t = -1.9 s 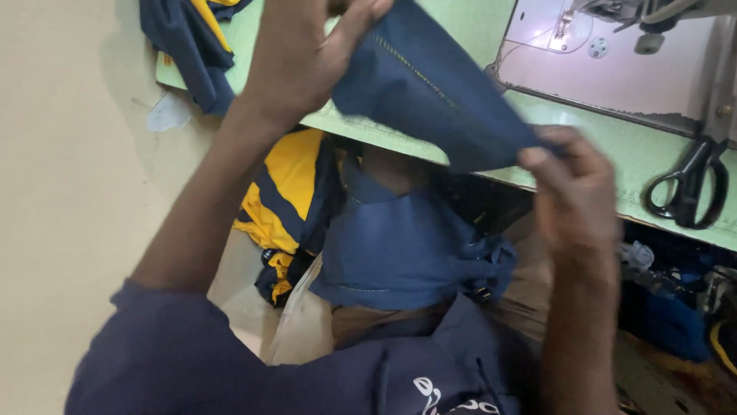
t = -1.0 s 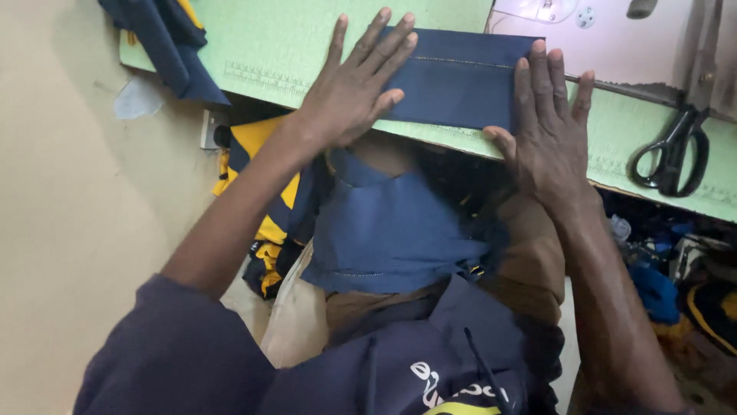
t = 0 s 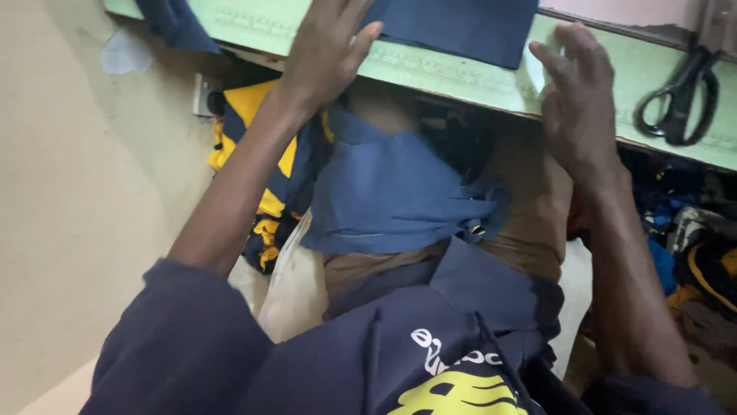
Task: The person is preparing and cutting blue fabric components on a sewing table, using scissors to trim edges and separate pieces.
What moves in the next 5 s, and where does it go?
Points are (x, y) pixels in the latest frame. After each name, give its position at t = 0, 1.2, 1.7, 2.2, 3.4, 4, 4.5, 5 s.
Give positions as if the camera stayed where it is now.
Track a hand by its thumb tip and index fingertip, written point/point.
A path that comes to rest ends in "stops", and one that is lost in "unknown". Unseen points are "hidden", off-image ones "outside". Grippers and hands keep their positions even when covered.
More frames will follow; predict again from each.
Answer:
navy fabric piece with yellow stitching: hidden (455, 39) (457, 32) (465, 30) (523, 30) (516, 24) (510, 16) (503, 13)
black-handled tailor's scissors: (694, 69) (694, 69) (694, 69) (694, 69) (467, 189) (453, 137) (454, 112) (446, 79)
right hand: (561, 84)/(536, 49) (541, 78)/(520, 70) (533, 80)/(524, 69) (540, 76)/(525, 68) (465, 236)/(457, 255) (440, 194)/(444, 215) (447, 170)/(442, 188) (442, 137)/(448, 178)

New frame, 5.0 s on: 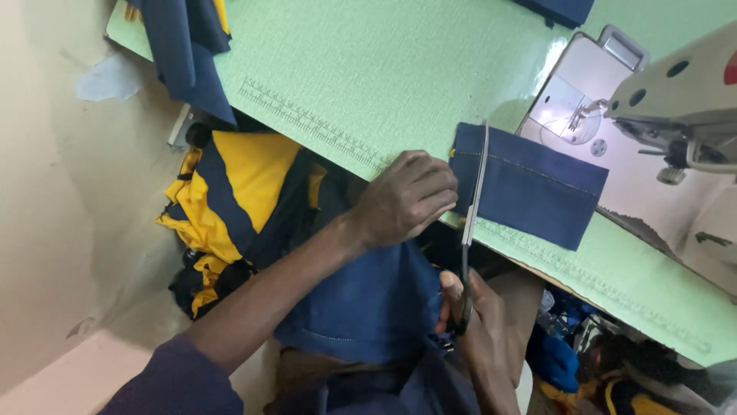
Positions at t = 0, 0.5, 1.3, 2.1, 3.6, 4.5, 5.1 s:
navy fabric piece with yellow stitching: (527, 184) (541, 207) (443, 119) (434, 118) (436, 159) (436, 184) (422, 176)
black-handled tailor's scissors: (470, 231) (554, 367) (499, 337) (490, 252) (475, 238) (478, 207) (577, 342)
left hand: (452, 202)/(455, 198) (512, 214)/(547, 170) (462, 140)/(458, 76) (466, 168)/(459, 94) (453, 143)/(463, 84) (452, 163)/(462, 104) (458, 97)/(461, 95)
right hand: (446, 270)/(441, 306) (511, 345)/(488, 357) (467, 361)/(448, 392) (431, 310)/(472, 319) (421, 293)/(453, 310) (422, 255)/(450, 284) (534, 338)/(504, 337)

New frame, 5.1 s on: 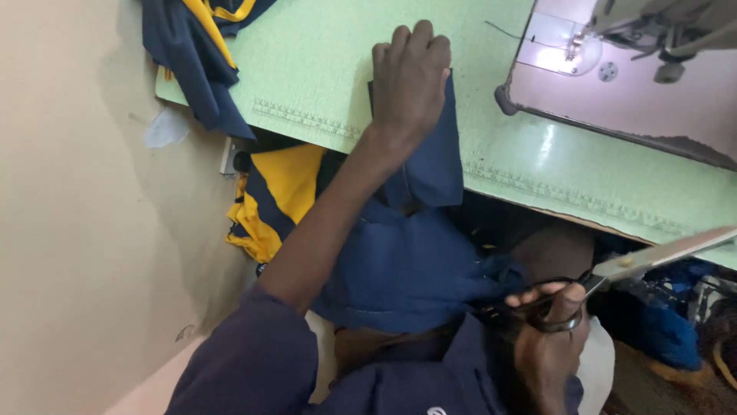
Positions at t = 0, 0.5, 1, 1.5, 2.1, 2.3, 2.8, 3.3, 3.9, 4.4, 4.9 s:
navy fabric piece with yellow stitching: (426, 148) (455, 146) (454, 149) (456, 118) (459, 79) (469, 92) outside outside outside outside hidden
black-handled tailor's scissors: (605, 274) (534, 195) (542, 195) (721, 179) (718, 186) stops
left hand: (443, 64)/(443, 62) (481, 100)/(477, 59) (481, 104)/(461, 36) unknown
right hand: (575, 287)/(545, 291) (513, 261)/(559, 257) (530, 256)/(566, 261) (675, 211)/(703, 201) (445, 140)/(451, 125) (488, 51)/(493, 37) outside outside outside outside (507, 214)/(522, 185)

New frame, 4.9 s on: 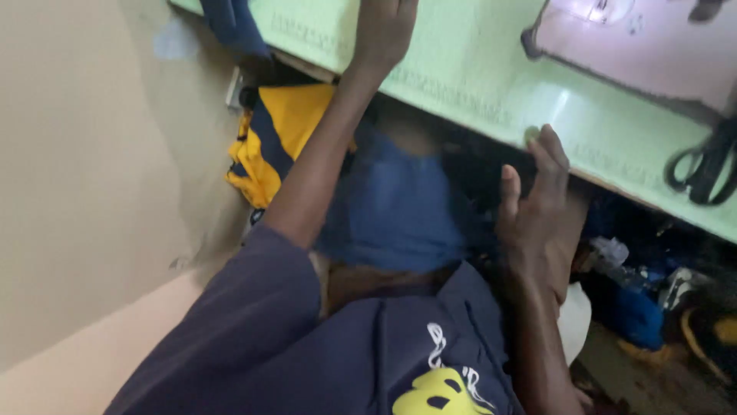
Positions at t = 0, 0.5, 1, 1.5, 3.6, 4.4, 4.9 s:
navy fabric piece with yellow stitching: hidden (424, 212) (434, 212) (438, 181) (467, 147) (475, 59) (475, 47)
right hand: (512, 161)/(532, 131) (442, 211)/(445, 207) (456, 212)/(458, 208) (480, 195)/(465, 177) (472, 236)/(484, 203) (486, 138)/(497, 130) (479, 127)/(498, 139)

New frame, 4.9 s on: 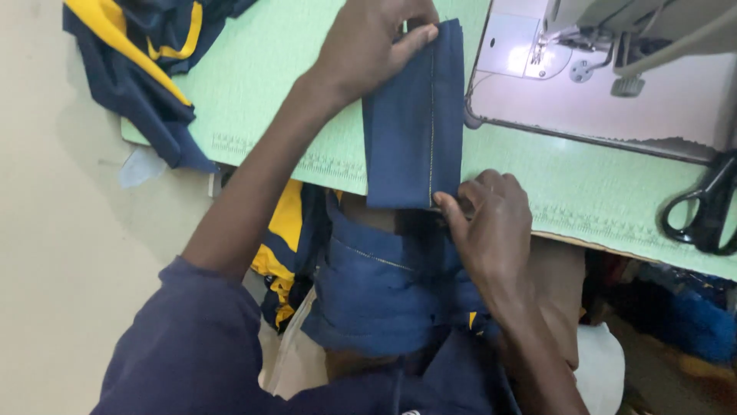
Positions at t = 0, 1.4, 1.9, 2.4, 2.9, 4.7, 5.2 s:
navy fabric piece with yellow stitching: (415, 121) (414, 101) (418, 129) (441, 126) (439, 151) (447, 155) (449, 155)
left hand: (433, 32)/(429, 28) (460, 136)/(456, 73) unknown
right hand: (439, 196)/(462, 204) (415, 222)/(441, 172) (421, 234)/(426, 180) (473, 200)/(463, 172) (533, 190)/(509, 184) (535, 191)/(504, 193) (528, 192)/(502, 192)

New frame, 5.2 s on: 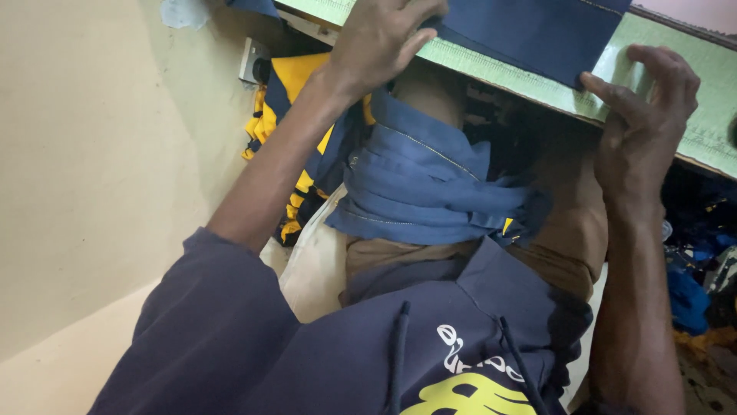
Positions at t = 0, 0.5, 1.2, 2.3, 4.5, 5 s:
navy fabric piece with yellow stitching: (532, 32) (578, 39) (572, 40) (567, 25) (466, 10) (480, 9)
black-handled tailor's scissors: hidden hidden (697, 172) (505, 144) (547, 140) (500, 170)
left hand: (434, 27)/(437, 12) (496, 60)/(495, 55) (492, 68)/(490, 62) (493, 66)/(484, 61) outside (510, 17)/outside
right hand: (605, 82)/(580, 77) (735, 113)/outside (662, 199)/(661, 198) (485, 201)/(487, 212) (534, 192)/(519, 226) (475, 227)/(497, 248)

